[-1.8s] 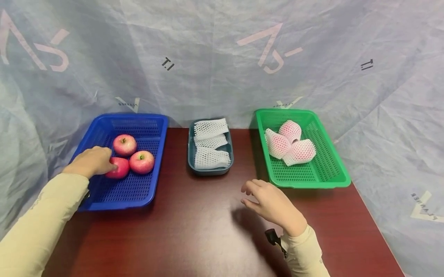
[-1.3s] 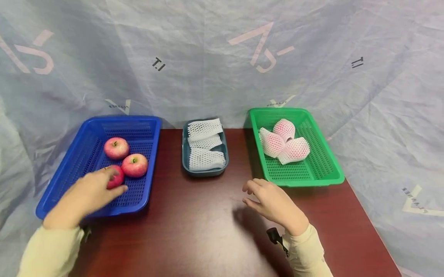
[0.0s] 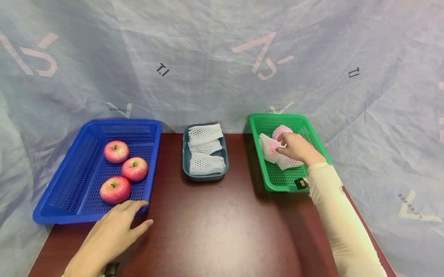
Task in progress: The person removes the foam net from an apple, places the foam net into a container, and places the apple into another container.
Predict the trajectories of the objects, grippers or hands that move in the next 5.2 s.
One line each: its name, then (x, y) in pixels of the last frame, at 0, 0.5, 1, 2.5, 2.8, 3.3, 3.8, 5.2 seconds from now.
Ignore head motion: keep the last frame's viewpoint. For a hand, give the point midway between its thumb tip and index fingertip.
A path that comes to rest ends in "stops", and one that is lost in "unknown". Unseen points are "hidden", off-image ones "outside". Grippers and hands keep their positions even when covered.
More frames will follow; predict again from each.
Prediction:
red apple: (272, 150) (270, 147) (273, 142) (234, 199) (224, 202) (215, 204) (204, 211) (189, 207)
white foam net: (269, 148) (267, 146) (270, 142) (229, 198) (218, 202) (210, 207) (205, 213) (197, 208)
left hand: (150, 213) (151, 215) (151, 216) (179, 197) (194, 199) (197, 207) (195, 210) (182, 206)
right hand: (278, 147) (274, 149) (277, 145) (237, 200) (225, 203) (216, 206) (210, 211) (223, 206)

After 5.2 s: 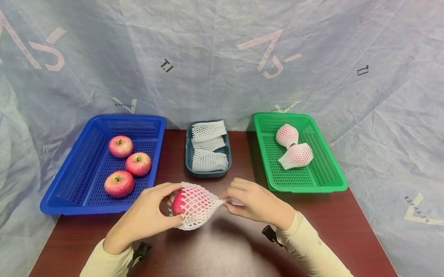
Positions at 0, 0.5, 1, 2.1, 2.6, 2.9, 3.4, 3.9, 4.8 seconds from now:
red apple: (190, 204) (162, 198) (154, 206) (139, 210) (145, 208) (145, 203) (110, 161) (139, 138) (142, 146)
white foam net: (198, 205) (213, 192) (212, 146) (209, 141) stops
left hand: (184, 202) (161, 197) (151, 205) (137, 209) (144, 207) (142, 201) (109, 158) (135, 140) (148, 163)
right hand: (224, 204) (242, 193) (232, 146) (229, 142) (243, 180) (246, 189) (251, 190) (261, 193) (270, 189)

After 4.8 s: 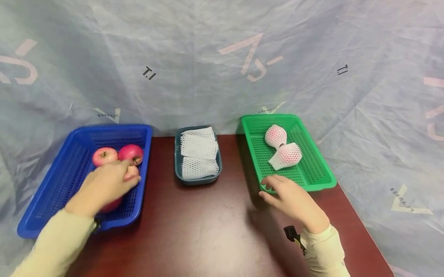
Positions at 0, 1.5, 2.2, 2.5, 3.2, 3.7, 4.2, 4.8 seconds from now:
red streaked apple: (275, 136) (275, 136) (275, 137) (275, 135) (269, 156) (252, 185) (220, 198) (201, 212)
white foam net: (275, 135) (275, 135) (273, 136) (273, 135) (266, 155) (251, 185) (219, 199) (202, 215)
left hand: (135, 174) (144, 220) (137, 225) (138, 225) (145, 221) (150, 219) (178, 205) (189, 215)
right hand: (262, 192) (280, 136) (278, 135) (280, 131) (272, 157) (256, 187) (224, 200) (206, 213)

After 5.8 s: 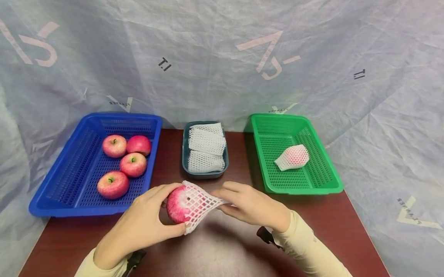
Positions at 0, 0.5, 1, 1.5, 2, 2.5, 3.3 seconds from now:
red streaked apple: (185, 205) (161, 205) (153, 209) (149, 207) (150, 205) (148, 201) (99, 162)
white foam net: (198, 205) (212, 173) (202, 156) (202, 159) (207, 161) stops
left hand: (185, 205) (163, 206) (155, 209) (151, 208) (152, 206) (148, 201) (95, 165)
right hand: (214, 204) (226, 174) (213, 155) (216, 163) (232, 179) (242, 203) (245, 214)

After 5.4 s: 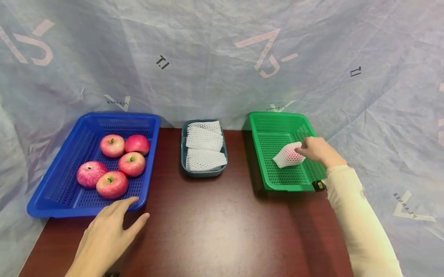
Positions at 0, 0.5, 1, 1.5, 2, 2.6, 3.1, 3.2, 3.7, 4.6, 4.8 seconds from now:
red and yellow apple: (294, 153) (295, 149) (294, 145) (280, 144) (258, 176) (233, 193) (213, 208) (210, 208) (179, 201) (133, 213) (127, 213)
white foam net: (289, 155) (290, 153) (292, 149) (279, 146) (255, 176) (233, 193) (216, 210) (215, 210) (204, 201) (200, 148) (199, 147)
left hand: (143, 207) (144, 208) (145, 208) (148, 205) (155, 202) (192, 195) (206, 208) (203, 208) (178, 202) (133, 214) (127, 213)
right hand: (299, 153) (294, 146) (295, 141) (282, 145) (259, 179) (234, 197) (218, 209) (215, 209) (227, 197) (211, 149) (212, 149)

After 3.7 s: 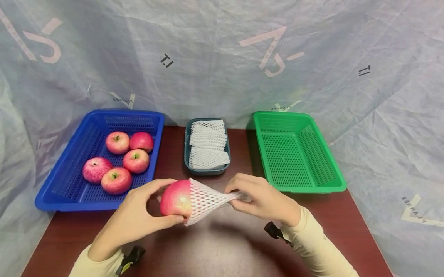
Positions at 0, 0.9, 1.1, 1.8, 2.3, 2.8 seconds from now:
red and yellow apple: (180, 200) (136, 210) (131, 210) (127, 200) (129, 195) hidden
white foam net: (205, 201) (203, 147) stops
left hand: (179, 200) (135, 210) (130, 210) (125, 201) (126, 192) unknown
right hand: (228, 196) (214, 147) (215, 148) (236, 180) (244, 200) unknown

